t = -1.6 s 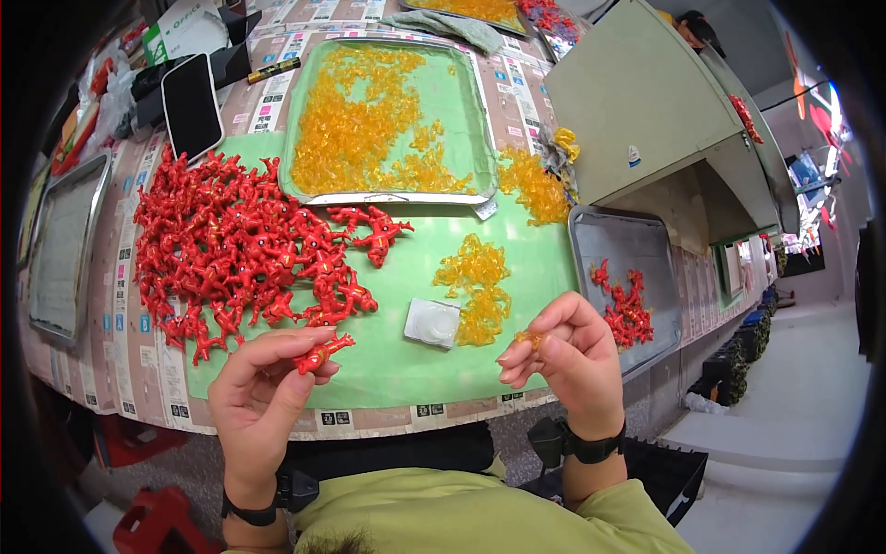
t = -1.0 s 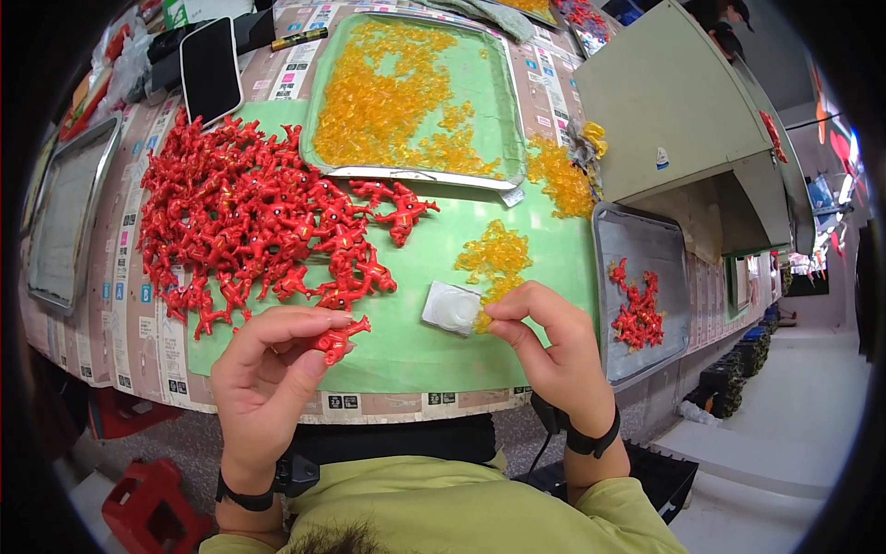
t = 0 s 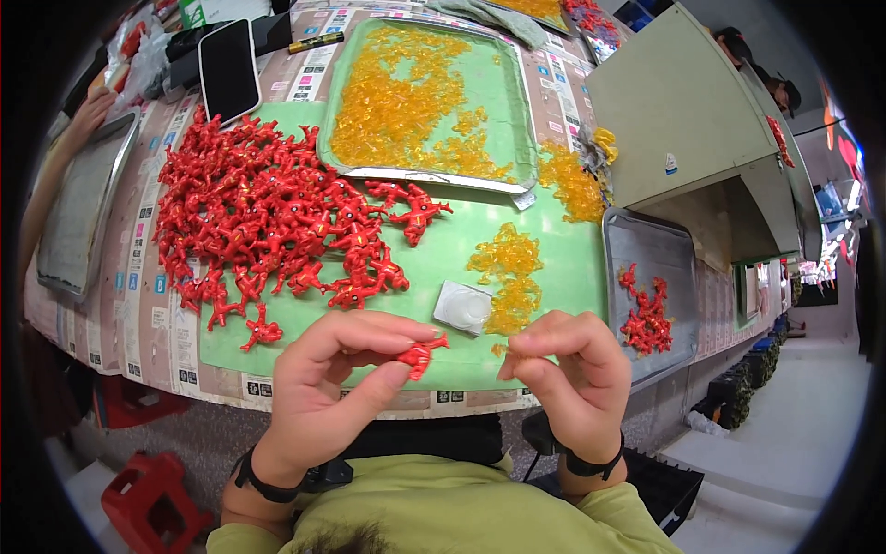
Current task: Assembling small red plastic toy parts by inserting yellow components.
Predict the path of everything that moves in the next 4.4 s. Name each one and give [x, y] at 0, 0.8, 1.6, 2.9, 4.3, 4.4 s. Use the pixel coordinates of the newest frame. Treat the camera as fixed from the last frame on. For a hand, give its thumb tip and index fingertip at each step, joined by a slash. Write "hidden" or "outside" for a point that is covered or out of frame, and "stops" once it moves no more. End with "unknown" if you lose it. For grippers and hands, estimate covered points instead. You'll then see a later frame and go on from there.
red plastic toy figure: [419, 356] [447, 388] [675, 340] hidden hidden hidden
small translucent yellow piece: [500, 349] [451, 385] hidden hidden hidden hidden
left hand: [404, 370]/[403, 344] [432, 399]/[419, 393] [476, 346]/[469, 257] [434, 331]/[482, 250] [346, 325]/[342, 302] [342, 323]/[340, 300]
right hand: [513, 364]/[514, 346] [463, 403]/[467, 384] [699, 333]/[700, 328] [561, 327]/[558, 312] [558, 338]/[558, 329] [551, 338]/[551, 328]

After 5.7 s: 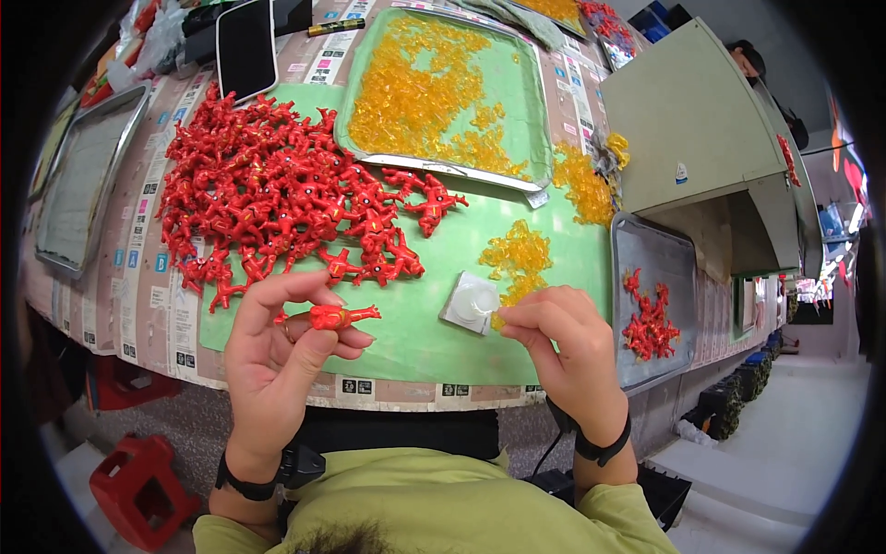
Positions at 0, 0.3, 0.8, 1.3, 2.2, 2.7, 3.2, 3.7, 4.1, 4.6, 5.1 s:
red plastic toy figure: [332, 317] [391, 332] [425, 352] [447, 374] hidden hidden hidden hidden hidden hidden hidden
red plastic toy figure: [265, 315] [265, 315] [265, 315] [265, 315] [296, 317] [326, 359] [334, 350] [324, 320] [331, 334] [338, 333] [416, 349]
small translucent yellow piece: [497, 321] [473, 344] [431, 359] [452, 373] hidden hidden hidden hidden hidden hidden hidden
small translucent yellow piece: hidden hidden hidden hidden hidden [560, 289] [563, 320] [544, 323] [499, 316] [497, 317] [498, 350]
left hand: [327, 329]/[329, 276] [377, 340]/[390, 306] [406, 363]/[407, 338] [428, 386]/[431, 372] [291, 338]/[291, 312] [350, 382]/[318, 345] [362, 372]/[342, 329] [316, 337]/[327, 295] [331, 344]/[347, 306] [327, 344]/[343, 309] [400, 357]/[398, 318]
right hand: [512, 330]/[515, 317] [487, 368]/[488, 343] [443, 385]/[448, 357] [456, 394]/[469, 380] [567, 313]/[566, 297] [567, 303]/[574, 303] [572, 315]/[573, 302] [561, 328]/[546, 312] [519, 321]/[515, 311] [514, 319]/[514, 312] [513, 364]/[513, 344]

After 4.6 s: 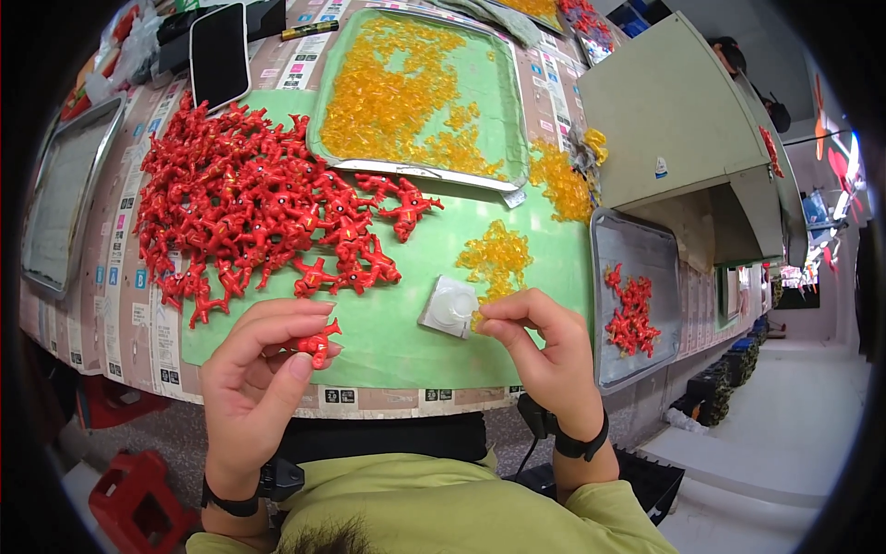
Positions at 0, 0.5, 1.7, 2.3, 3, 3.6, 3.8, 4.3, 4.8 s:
red plastic toy figure: [316, 345] [393, 363] [549, 334] hidden hidden hidden hidden hidden hidden
red plastic toy figure: [205, 305] [205, 305] [205, 305] [220, 313] [237, 334] [251, 329] [260, 333] [276, 345] [388, 356]
small translucent yellow piece: [476, 320] [477, 356] [571, 335] hidden hidden hidden hidden hidden hidden
small translucent yellow piece: hidden hidden hidden hidden hidden [541, 340] [512, 327] [476, 321] [486, 326]
left hand: [306, 357]/[319, 321] [377, 368]/[374, 329] [389, 376]/[393, 328] [230, 331]/[224, 306] [253, 349]/[237, 320] [247, 350]/[247, 313] [251, 351]/[259, 316] [267, 359]/[277, 324] [369, 363]/[370, 333]
right hand: [494, 322]/[493, 315] [493, 369]/[491, 349] [590, 336]/[576, 329] [623, 309]/[623, 299] [557, 294]/[555, 270] [552, 357]/[552, 331] [526, 342]/[522, 321] [492, 322]/[491, 312] [499, 336]/[497, 324]

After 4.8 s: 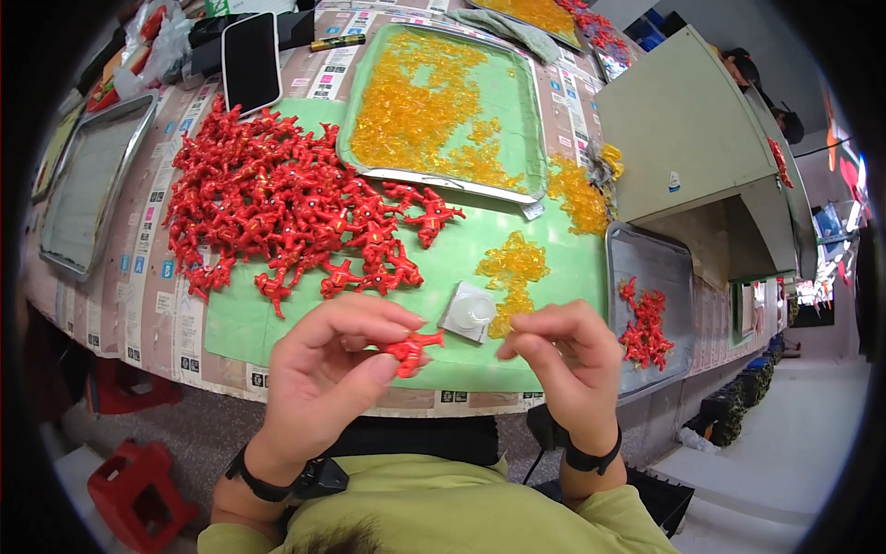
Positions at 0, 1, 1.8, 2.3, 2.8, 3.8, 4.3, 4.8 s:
red plastic toy figure: [410, 350] [440, 383] hidden hidden hidden hidden hidden hidden
red plastic toy figure: [274, 289] [274, 289] [273, 297] [286, 310] [288, 327] [293, 326] [251, 333] [307, 336]
small translucent yellow piece: [504, 330] [451, 382] hidden hidden hidden hidden hidden hidden
small translucent yellow piece: hidden hidden hidden hidden [549, 300] [546, 339] [496, 323] [497, 323]
left hand: [392, 357]/[394, 328] [431, 402]/[429, 387] [287, 313]/[276, 291] [278, 323]/[273, 300] [282, 345]/[274, 315] [295, 333]/[294, 311] [266, 331]/[271, 308] [312, 356]/[311, 308]
right hand: [516, 340]/[514, 328] [469, 407]/[465, 387] [632, 310]/[631, 303] [590, 318]/[586, 303] [561, 303]/[565, 293] [564, 340]/[546, 320] [507, 328]/[509, 314] [510, 337]/[512, 321]

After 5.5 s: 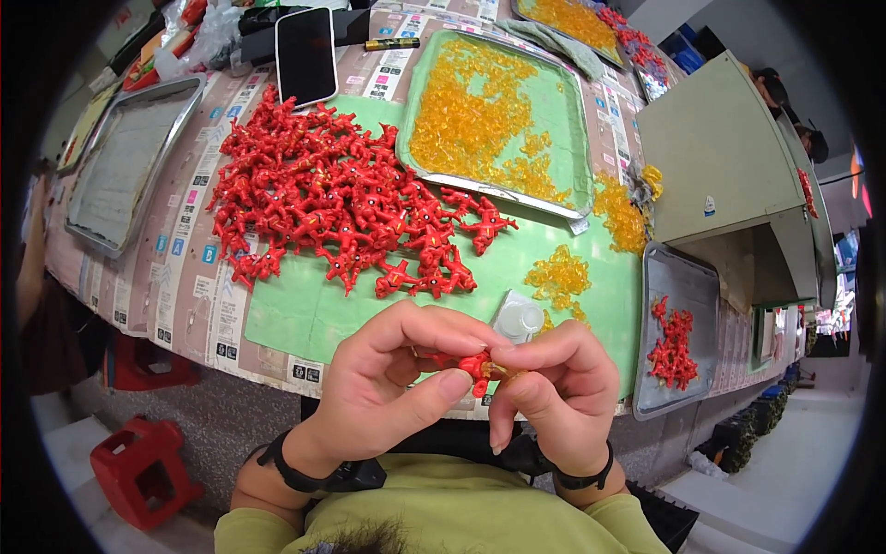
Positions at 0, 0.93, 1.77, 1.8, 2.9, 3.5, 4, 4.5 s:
red plastic toy figure: [476, 368] [697, 370] hidden hidden hidden hidden hidden hidden
pile of red plastic toy figures: [332, 193] [332, 193] [357, 205] [356, 203] [347, 213] [351, 215] stops
left hand: [464, 381]/[468, 345] [237, 182]/[230, 132] [313, 201]/[286, 158] [322, 204]/[293, 156] [277, 111]/[277, 106] [330, 165]/[332, 136] [275, 168]/[273, 142] [287, 109]/[287, 98]
right hand: [517, 385]/[505, 355] [717, 350]/[713, 345] [659, 312]/[659, 304] [655, 311]/[656, 303] [666, 334]/[665, 329] [657, 329]/[655, 325] [658, 328]/[657, 323] [666, 332]/[665, 324]

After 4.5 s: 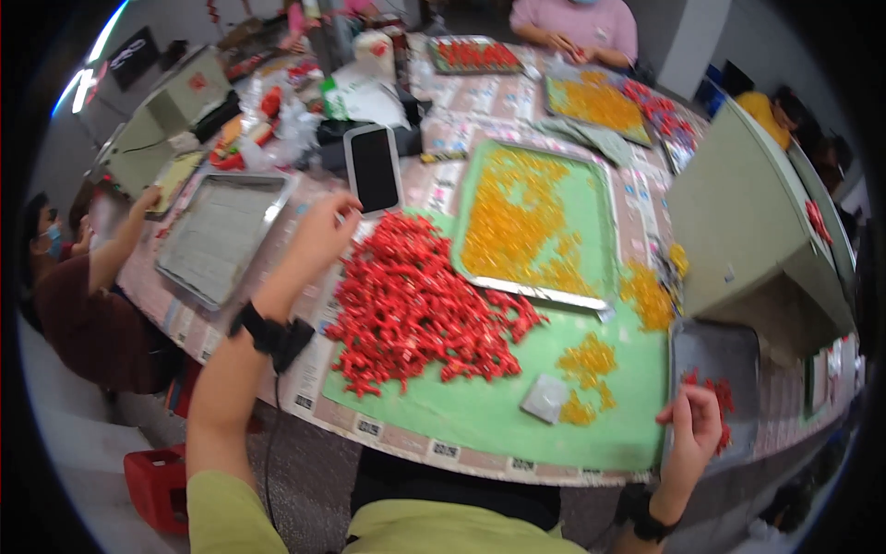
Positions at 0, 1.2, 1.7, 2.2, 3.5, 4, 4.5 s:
red plastic toy figure: hidden [382, 219] [348, 241] [420, 387] [504, 409] [506, 414] [591, 402]
small translucent yellow piece: hidden hidden [599, 383] [570, 400] [521, 417] [511, 413] [606, 400]
left hand: [358, 217]/[357, 206] [382, 237]/[377, 216] [356, 266]/[350, 228] [412, 409]/[403, 374] [493, 418]/[495, 392] [494, 419]/[496, 406] [490, 407]/[501, 371]
right hand: [683, 397]/[683, 390] [617, 367]/[620, 364] [616, 392]/[609, 379] [592, 407]/[580, 391] [543, 430]/[532, 409] [525, 427]/[516, 410] [620, 408]/[616, 396]

